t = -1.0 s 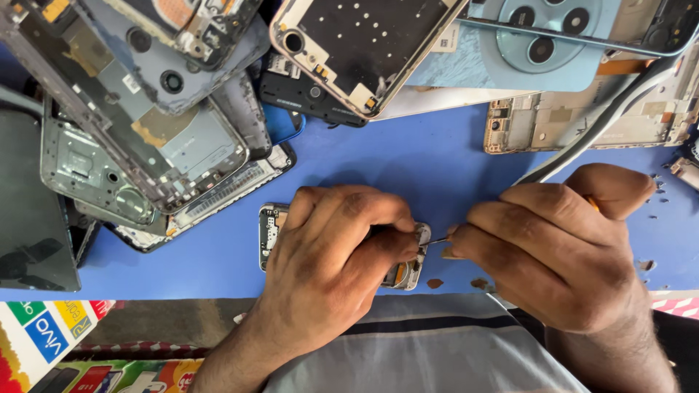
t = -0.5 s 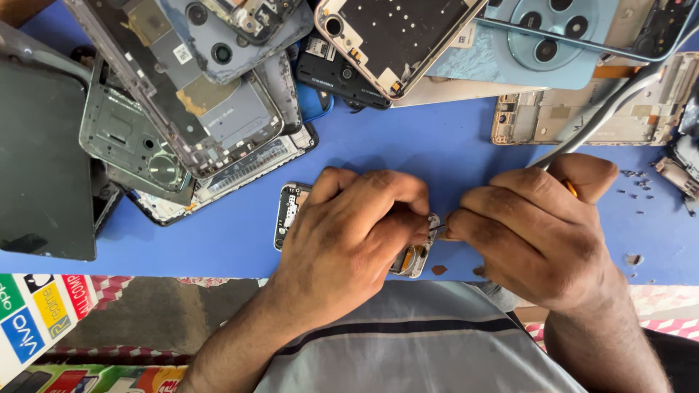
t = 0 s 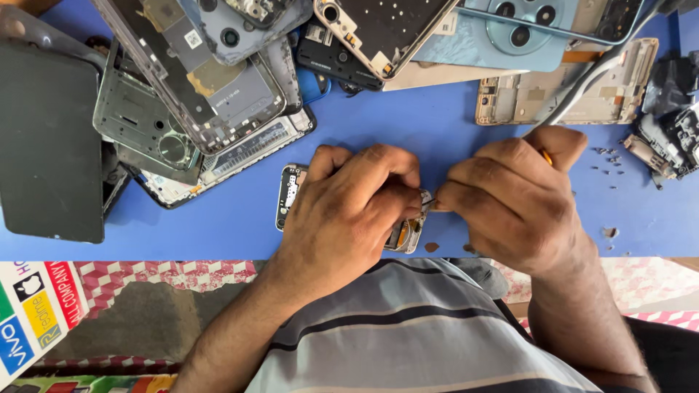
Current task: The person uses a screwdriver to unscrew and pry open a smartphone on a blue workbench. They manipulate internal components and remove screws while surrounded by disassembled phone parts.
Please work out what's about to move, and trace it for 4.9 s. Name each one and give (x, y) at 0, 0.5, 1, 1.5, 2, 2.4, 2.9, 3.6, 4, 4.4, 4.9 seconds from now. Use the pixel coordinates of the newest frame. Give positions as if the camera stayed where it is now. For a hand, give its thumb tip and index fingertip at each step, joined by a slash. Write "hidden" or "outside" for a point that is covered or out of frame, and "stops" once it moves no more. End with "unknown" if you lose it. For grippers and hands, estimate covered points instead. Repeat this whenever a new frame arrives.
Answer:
small orange screwdriver: (486, 180) (496, 183) (493, 183) (497, 179) (502, 183) (534, 243) (503, 243) (493, 204) (490, 198) (488, 200) (483, 196)
left hand: (416, 209)/(403, 212) (419, 214)/(413, 211) (416, 216)/(409, 216) (422, 211)/(414, 207) (430, 224)/(425, 220) (431, 226)/(425, 223) (421, 221)/(425, 216) (419, 209)/(421, 207) (424, 220)/(419, 204) (423, 224)/(416, 207) (420, 208)/(407, 202)
right hand: (453, 191)/(452, 196) (456, 192)/(455, 198) (460, 194)/(453, 202) (462, 184)/(458, 196) (495, 161)/(514, 152) (489, 241)/(507, 216) (473, 240)/(480, 228) (479, 201)/(458, 204) (475, 196)/(461, 205) (461, 196)/(456, 206) (460, 192)/(447, 200)

